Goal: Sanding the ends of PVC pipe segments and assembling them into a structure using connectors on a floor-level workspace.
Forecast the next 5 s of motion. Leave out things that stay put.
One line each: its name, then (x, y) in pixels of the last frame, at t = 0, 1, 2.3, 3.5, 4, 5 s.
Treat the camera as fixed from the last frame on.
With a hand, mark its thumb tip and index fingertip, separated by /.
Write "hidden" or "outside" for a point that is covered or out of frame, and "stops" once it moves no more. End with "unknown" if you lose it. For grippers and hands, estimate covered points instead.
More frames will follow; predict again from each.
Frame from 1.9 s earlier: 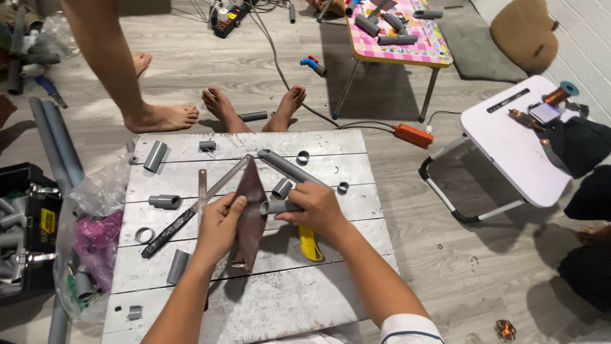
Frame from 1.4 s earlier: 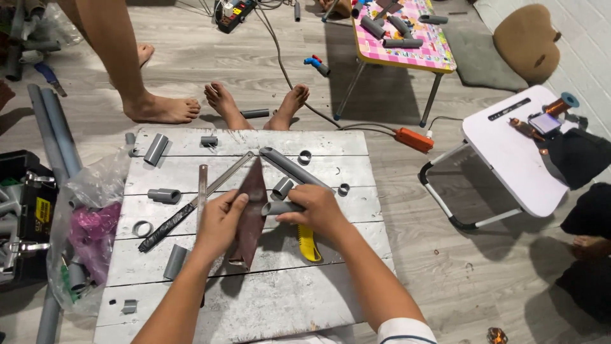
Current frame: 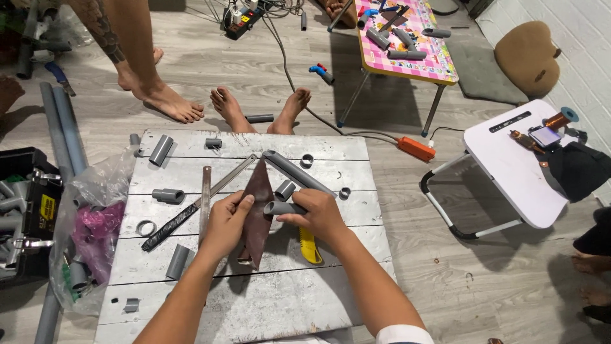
short gray PVC pipe segment: (284, 208) (276, 214) (285, 208) (277, 213) stops
left hand: (253, 200)/(264, 202) (254, 203)/(266, 202) (249, 201)/(260, 204) (250, 198)/(261, 211) (254, 199)/(261, 211) (250, 196)/(253, 220)

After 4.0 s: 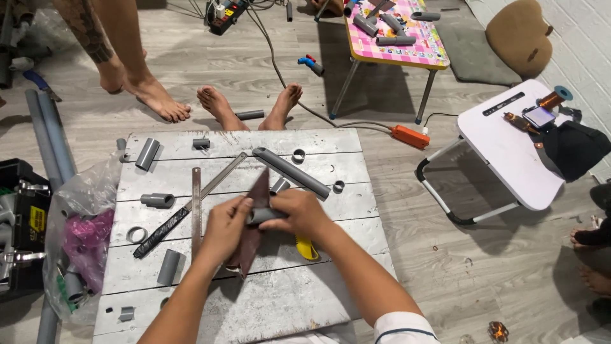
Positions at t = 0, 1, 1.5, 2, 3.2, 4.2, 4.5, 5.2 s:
short gray PVC pipe segment: (267, 216) (270, 212) (277, 205) (271, 212) (268, 216) (274, 210) (273, 212) (271, 215)
left hand: (245, 200)/(254, 211) (241, 197)/(245, 221) (244, 200)/(251, 216) (242, 198)/(253, 215) (247, 202)/(254, 217) (249, 200)/(252, 219) (250, 200)/(253, 220) (251, 201)/(258, 220)

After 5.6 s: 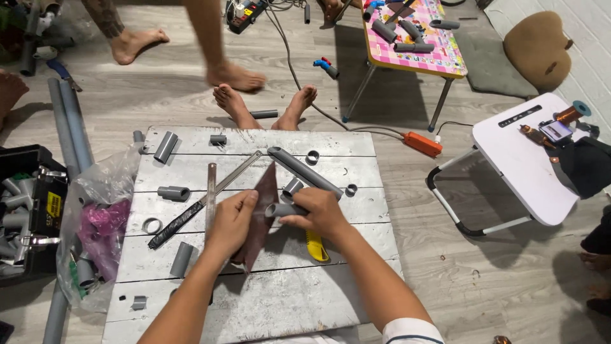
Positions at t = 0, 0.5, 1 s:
left hand: (253, 195)/(259, 214) (259, 197)/(265, 214) (265, 199)/(271, 206)

